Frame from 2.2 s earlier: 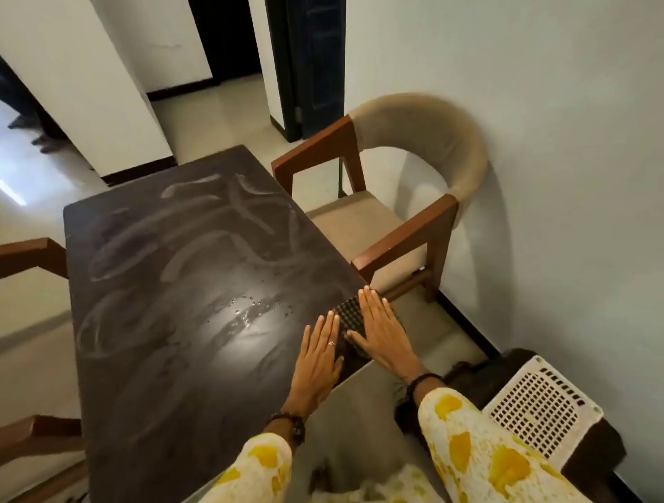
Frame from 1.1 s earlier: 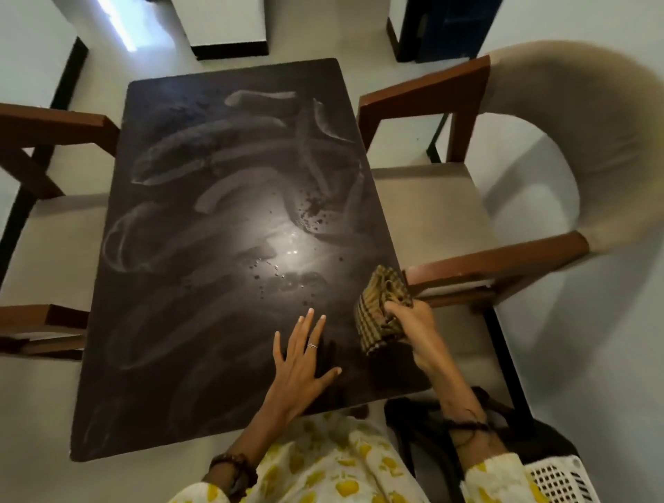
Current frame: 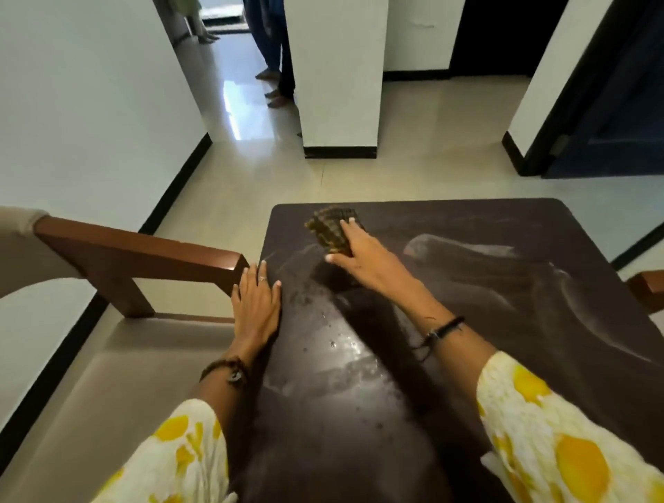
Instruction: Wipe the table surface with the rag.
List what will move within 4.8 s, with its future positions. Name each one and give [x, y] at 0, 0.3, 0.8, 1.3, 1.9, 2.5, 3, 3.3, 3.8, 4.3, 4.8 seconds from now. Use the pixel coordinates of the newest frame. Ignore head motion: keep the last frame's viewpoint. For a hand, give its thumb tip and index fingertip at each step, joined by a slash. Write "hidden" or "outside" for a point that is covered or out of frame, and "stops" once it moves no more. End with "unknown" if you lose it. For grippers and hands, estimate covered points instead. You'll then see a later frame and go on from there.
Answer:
checkered rag: [335, 231] [313, 251] [291, 220] [340, 215] [404, 215] [407, 239] [447, 227] [398, 222] [527, 214] [550, 237] [553, 215]
left hand: [275, 280]/[260, 261] [273, 279]/[258, 258] [276, 277]/[261, 255] [277, 277]/[262, 254] [279, 276]/[262, 255] [360, 261]/[346, 235] [406, 275]/[379, 247] [408, 274]/[382, 243] [406, 275]/[385, 247] stops
right hand: [327, 250]/[343, 216] [297, 248]/[302, 221] [259, 220]/[276, 193] [316, 207]/[333, 189] [383, 209]/[393, 190] [390, 234]/[396, 209] [428, 217]/[439, 198] [382, 217]/[384, 196] [506, 204]/[515, 186] [534, 229]/[543, 207] [534, 205]/[546, 189]

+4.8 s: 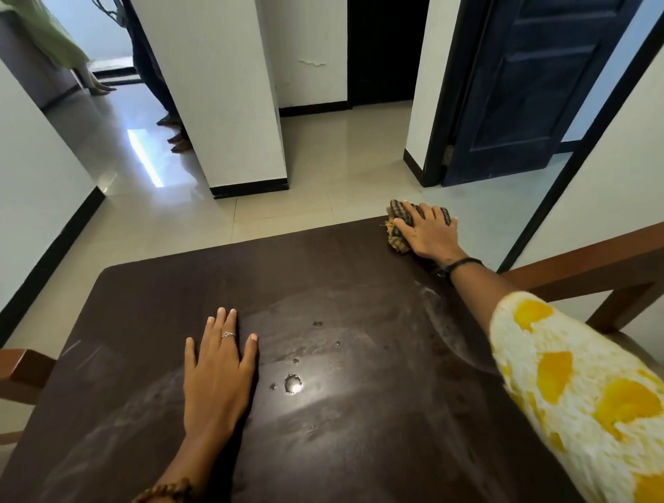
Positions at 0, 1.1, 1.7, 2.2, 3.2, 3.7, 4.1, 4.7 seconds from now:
checkered rag: [418, 226] [272, 274] [135, 291] [81, 381] [278, 311] [312, 321] [401, 303] [462, 290]
left hand: [251, 332]/[229, 303] [62, 448]/[43, 421] [45, 453]/[16, 423] [9, 479]/[12, 437] [73, 430]/[51, 394] [271, 434]/[247, 371] [362, 396]/[322, 350] [370, 398]/[326, 351]
right hand: [396, 220]/[407, 201] [248, 270]/[260, 240] [91, 290]/[118, 259] [18, 394]/[48, 343] [245, 307]/[264, 272] [290, 322]/[289, 283] [371, 299]/[377, 263] [438, 283]/[440, 250]

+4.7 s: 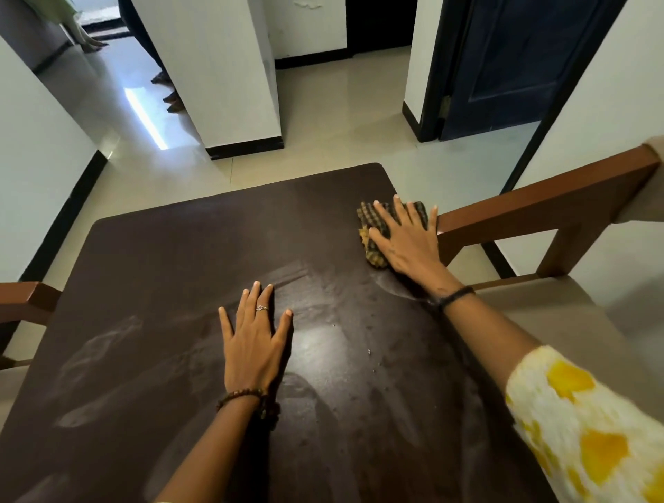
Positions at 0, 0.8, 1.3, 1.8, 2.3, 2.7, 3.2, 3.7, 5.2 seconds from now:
checkered rag: [393, 232] [377, 242] [181, 287] [189, 263] [116, 286] [57, 341] [74, 350] [252, 285] [408, 269]
left hand: [291, 310]/[267, 280] [186, 338]/[174, 301] [69, 405]/[57, 367] [32, 414]/[16, 386] [23, 418]/[20, 400] [29, 416]/[15, 401] [36, 418]/[8, 393] [114, 416]/[108, 382] [305, 386]/[289, 345]
right hand: [370, 226]/[378, 198] [350, 235]/[364, 208] [157, 291]/[161, 258] [157, 262]/[177, 233] [87, 289]/[95, 256] [8, 357]/[19, 314] [31, 368]/[34, 326] [223, 284]/[237, 250] [385, 264]/[390, 230]

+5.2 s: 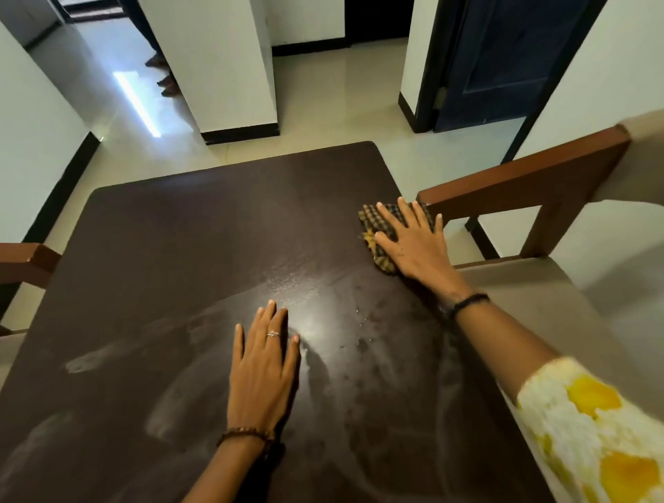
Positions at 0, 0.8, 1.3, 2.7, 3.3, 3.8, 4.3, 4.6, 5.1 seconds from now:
checkered rag: [397, 236] [334, 244] [317, 250] [47, 320] [30, 364] [124, 343] [141, 348] [222, 317] [291, 317]
left hand: [298, 335]/[284, 301] [204, 341]/[200, 307] [60, 398]/[50, 369] outside outside [27, 411]/[3, 368] [55, 411]/[43, 364] [160, 400]/[154, 353] [218, 383]/[207, 345]
right hand: [376, 231]/[381, 200] [297, 241]/[319, 209] [293, 248]/[303, 214] outside/[14, 291] outside [82, 356]/[105, 304] [87, 362]/[116, 315] [187, 328]/[199, 283] [250, 320]/[267, 280]

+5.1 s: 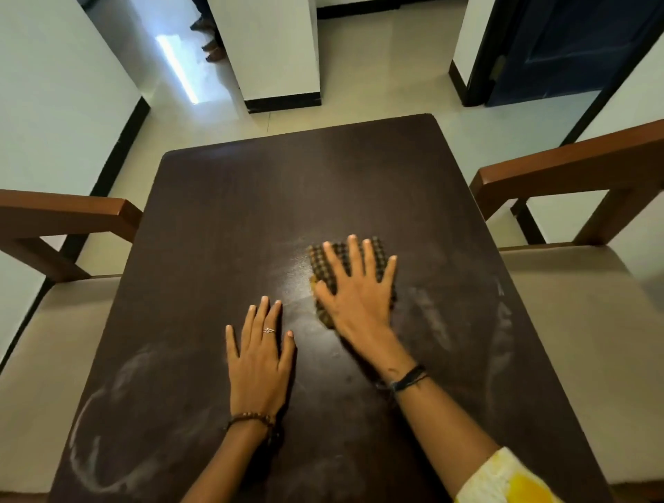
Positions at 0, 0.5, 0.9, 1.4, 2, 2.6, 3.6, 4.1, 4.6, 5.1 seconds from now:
checkered rag: [351, 280] [450, 249] [472, 283] [494, 299] [352, 283] [195, 299] [116, 360] [158, 345] [229, 329] [292, 326]
left hand: [289, 331]/[276, 298] [297, 334]/[300, 300] [298, 333]/[298, 299] [297, 334]/[300, 301] [253, 338]/[230, 295] [97, 401]/[85, 372] [70, 414]/[93, 394] [90, 414]/[99, 377] [94, 411]/[88, 370] [215, 407]/[210, 360]
right hand: [316, 279]/[328, 246] [421, 244]/[431, 209] [442, 276]/[454, 237] [462, 290]/[480, 250] [324, 280]/[335, 241] [155, 298]/[178, 259] [70, 372]/[99, 326] [120, 352]/[144, 307] [193, 325]/[218, 283] [262, 328]/[274, 284]

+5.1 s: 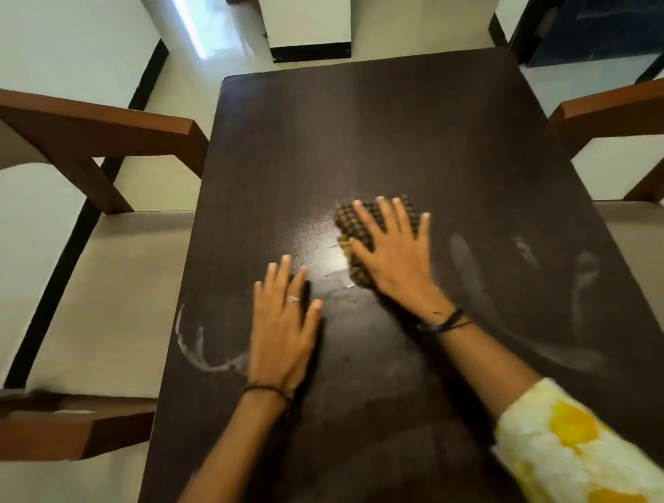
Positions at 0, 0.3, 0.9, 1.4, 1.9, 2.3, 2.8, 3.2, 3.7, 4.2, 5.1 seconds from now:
checkered rag: [378, 240] [486, 222] [502, 223] [598, 264] [514, 222] [449, 241] [364, 228] [293, 240] [231, 234] [215, 293] [358, 273]
left hand: [320, 298]/[306, 262] [372, 295]/[348, 264] [433, 299]/[416, 259] [442, 301]/[424, 265] [418, 286]/[392, 255] [322, 281]/[308, 246] [194, 323]/[176, 306] [191, 329]/[179, 304] [168, 328]/[171, 299] [139, 335]/[128, 299] [180, 337]/[179, 307]
right hand: [353, 237]/[358, 201] [455, 214]/[475, 181] [480, 213]/[488, 178] [574, 254]/[579, 214] [483, 210]/[503, 175] [430, 242]/[425, 203] [328, 222]/[354, 188] [266, 238]/[285, 198] [191, 233]/[215, 195] [172, 302]/[200, 266] [328, 272]/[347, 241]

